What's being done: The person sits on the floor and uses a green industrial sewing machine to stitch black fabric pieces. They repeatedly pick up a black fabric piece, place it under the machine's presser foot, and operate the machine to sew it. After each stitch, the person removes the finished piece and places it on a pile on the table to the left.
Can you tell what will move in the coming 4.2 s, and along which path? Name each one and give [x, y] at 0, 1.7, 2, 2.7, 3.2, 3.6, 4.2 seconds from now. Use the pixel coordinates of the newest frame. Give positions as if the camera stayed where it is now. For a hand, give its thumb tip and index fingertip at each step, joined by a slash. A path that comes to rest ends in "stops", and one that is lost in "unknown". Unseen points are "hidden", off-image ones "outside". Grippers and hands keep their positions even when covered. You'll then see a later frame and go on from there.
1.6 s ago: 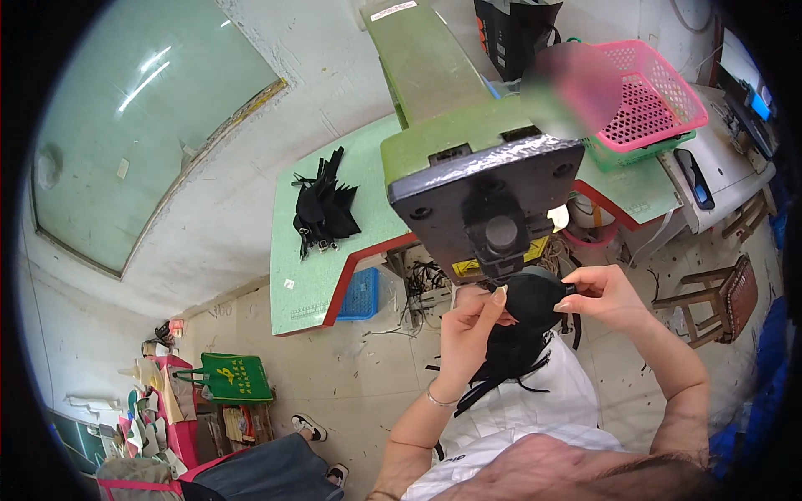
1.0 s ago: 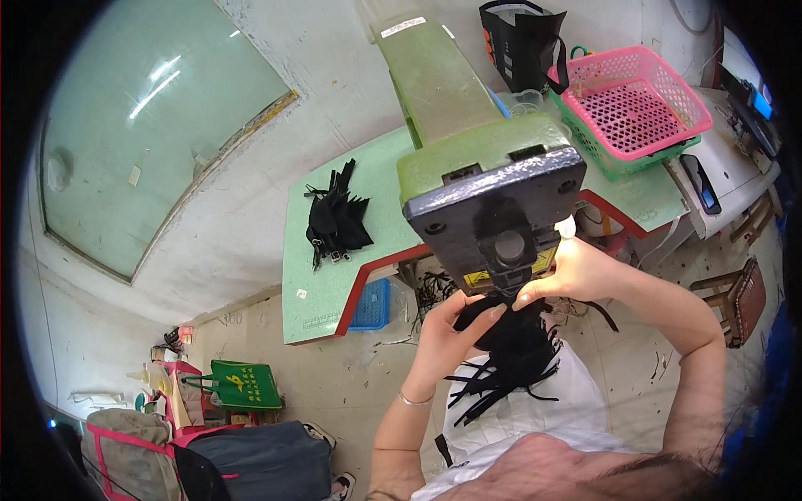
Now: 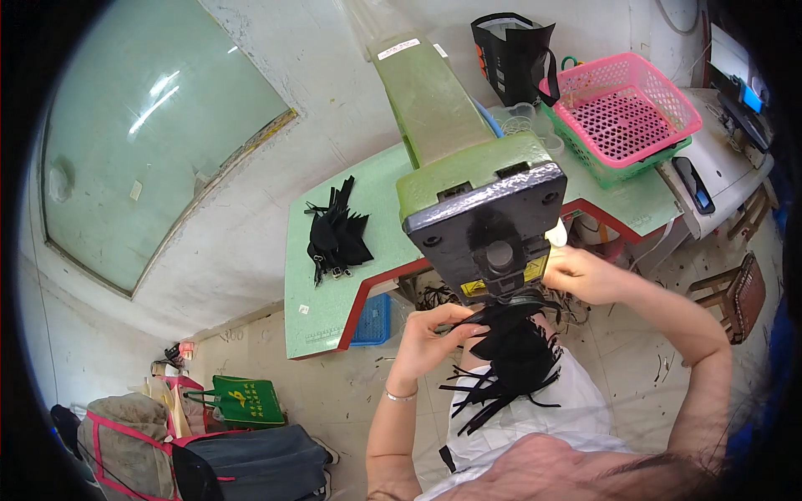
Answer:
black fabric piece with buckle strap: [499, 317] [338, 242] stops
black fabric piece with buckle strap: hidden [501, 347] [510, 345] [503, 338] [536, 316] [519, 315] [491, 322]
left hand: [479, 327]/[477, 317] [350, 281]/[328, 282] [549, 379]/[536, 343] [523, 324]/[518, 316] [521, 308]/[530, 315] [502, 314]/[510, 325] [485, 313]/[482, 309]

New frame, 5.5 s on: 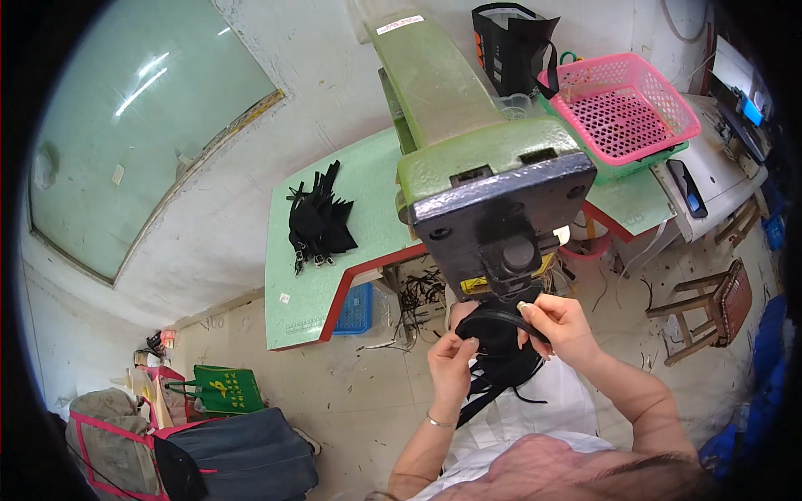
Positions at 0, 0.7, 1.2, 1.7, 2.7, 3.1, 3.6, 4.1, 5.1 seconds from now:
black fabric piece with buckle strap: [494, 328] [299, 228] [317, 227] stops
black fabric piece with buckle strap: hidden hidden [510, 352] [507, 355] [520, 313] [489, 308] [489, 313] [487, 317] [482, 336]
left hand: [475, 341]/[474, 338] [284, 246]/[290, 234] [494, 331]/[486, 315] [505, 367]/[505, 361] [490, 312]/[502, 319] [490, 318]/[484, 309] [473, 313]/[473, 305] [476, 321]/[473, 307] [481, 357]/[478, 345]
right hand: [525, 307]/[528, 328] [510, 345]/[501, 346] [537, 368]/[537, 384] [538, 359]/[524, 379] [548, 307]/[542, 295] [513, 297]/[506, 276] [518, 298]/[524, 294] [516, 302]/[526, 289] [495, 325]/[504, 331]

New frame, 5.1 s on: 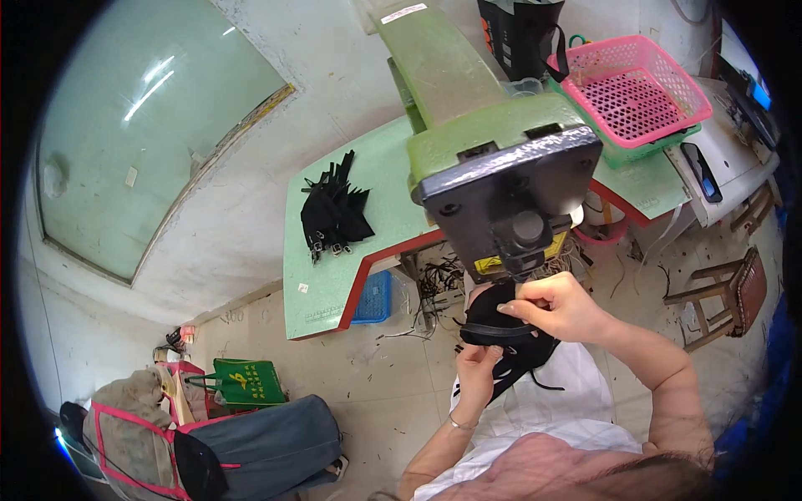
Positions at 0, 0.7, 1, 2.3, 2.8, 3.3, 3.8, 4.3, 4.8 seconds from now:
black fabric piece with buckle strap: [499, 322] [332, 216] [332, 216] [332, 216] [332, 216] [332, 216] [332, 216] [332, 216] hidden
black fabric piece with buckle strap: hidden [520, 324] [524, 326] [545, 300] [502, 301] [501, 296] [511, 301] [503, 318] [333, 221]
left hand: [498, 343]/[496, 332] [350, 243]/[319, 249] [539, 348]/[520, 327] [512, 298]/[519, 302] [502, 302]/[496, 291] [489, 298]/[483, 286] [488, 312]/[487, 303] [486, 341]/[482, 336] [329, 245]/[334, 249]
right hand: [511, 310]/[520, 317] [550, 360]/[549, 372] [542, 355]/[544, 373] [571, 304]/[564, 296] [525, 291]/[524, 266] [530, 290]/[526, 282] [536, 267]/[533, 268] [531, 299]/[532, 317] [520, 329]/[510, 326]

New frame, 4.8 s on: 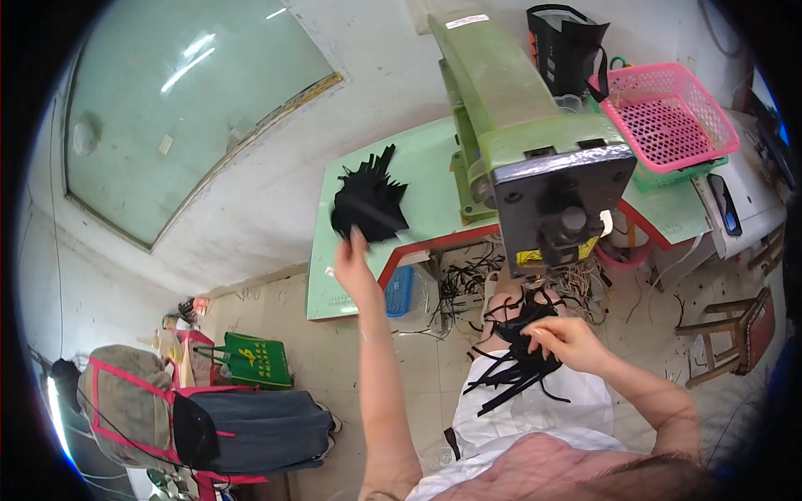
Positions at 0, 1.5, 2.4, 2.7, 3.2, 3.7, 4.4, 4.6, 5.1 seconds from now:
black fabric piece with buckle strap: hidden [552, 329] [567, 303] [568, 302] [542, 302] [525, 302] [535, 302] [532, 312] [522, 317]
left hand: [359, 237]/[363, 240] [552, 334]/[543, 322] [532, 298]/[543, 306] [532, 299]/[543, 304] [512, 302]/[516, 300] [509, 300]/[506, 294] [509, 314]/[508, 303] [509, 322]/[507, 313] [514, 345]/[512, 330]
right hand: [536, 334]/[526, 331] [572, 333]/[563, 343] [592, 317]/[588, 309] [593, 316]/[588, 309] [560, 297]/[554, 278] [553, 284]/[556, 279] [567, 271]/[560, 279] [573, 290]/[560, 313] [542, 301]/[537, 306]

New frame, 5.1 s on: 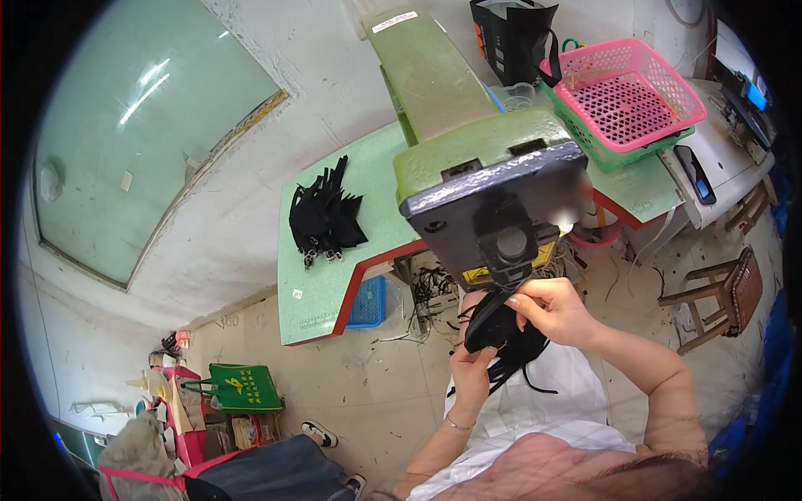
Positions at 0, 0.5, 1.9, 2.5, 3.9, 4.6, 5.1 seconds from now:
black fabric piece with buckle strap: [491, 323] [347, 211] [374, 203] stops
black fabric piece with buckle strap: hidden hidden [530, 317] [531, 303] [488, 308] [500, 312] [495, 323]
left hand: [491, 345]/[488, 331] [350, 230]/[358, 232] [531, 320]/[521, 304] [504, 300]/[506, 309] [459, 303]/[465, 299] [476, 319]/[475, 313] [486, 346]/[497, 352]
right hand: [513, 302]/[508, 306] [514, 335]/[504, 329] [555, 321]/[549, 329] [560, 300]/[552, 288] [520, 300]/[519, 291] [540, 302]/[524, 316] [513, 312]/[514, 316]

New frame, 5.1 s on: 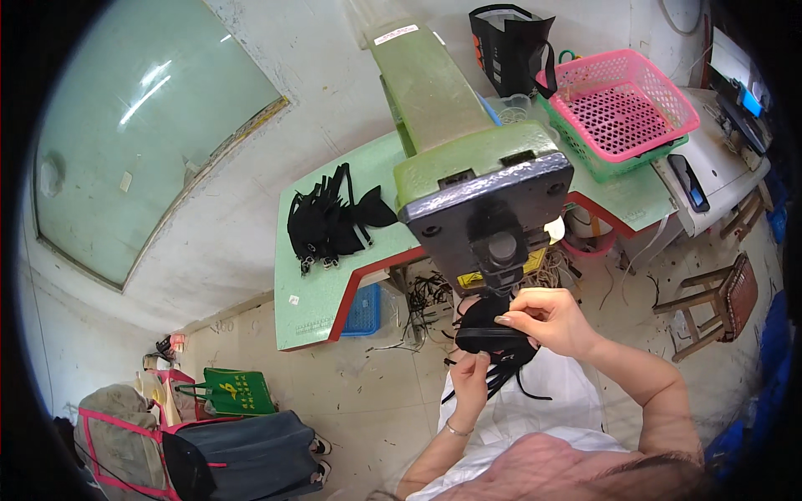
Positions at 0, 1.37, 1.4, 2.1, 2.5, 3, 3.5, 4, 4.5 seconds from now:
black fabric piece with buckle strap: [490, 328] hidden hidden [374, 210] stops
black fabric piece with buckle strap: hidden [516, 337] [512, 339] [542, 310] [530, 311] [500, 317] [489, 319] [514, 313] [497, 327]
left hand: [481, 353]/[492, 359] [523, 364]/[509, 345] [520, 362]/[507, 348] [514, 313]/[517, 329] [501, 308]/[508, 329] [487, 312]/[481, 302] [472, 305]/[469, 310] [491, 322]/[486, 312] [477, 331]/[472, 325]
right hand: [507, 318]/[508, 322] [523, 357]/[521, 373] [525, 359]/[522, 374] [566, 313]/[566, 310] [555, 309]/[554, 302] [516, 298]/[507, 268] [517, 293]/[524, 298] [520, 294]/[517, 292] [539, 309]/[538, 331]

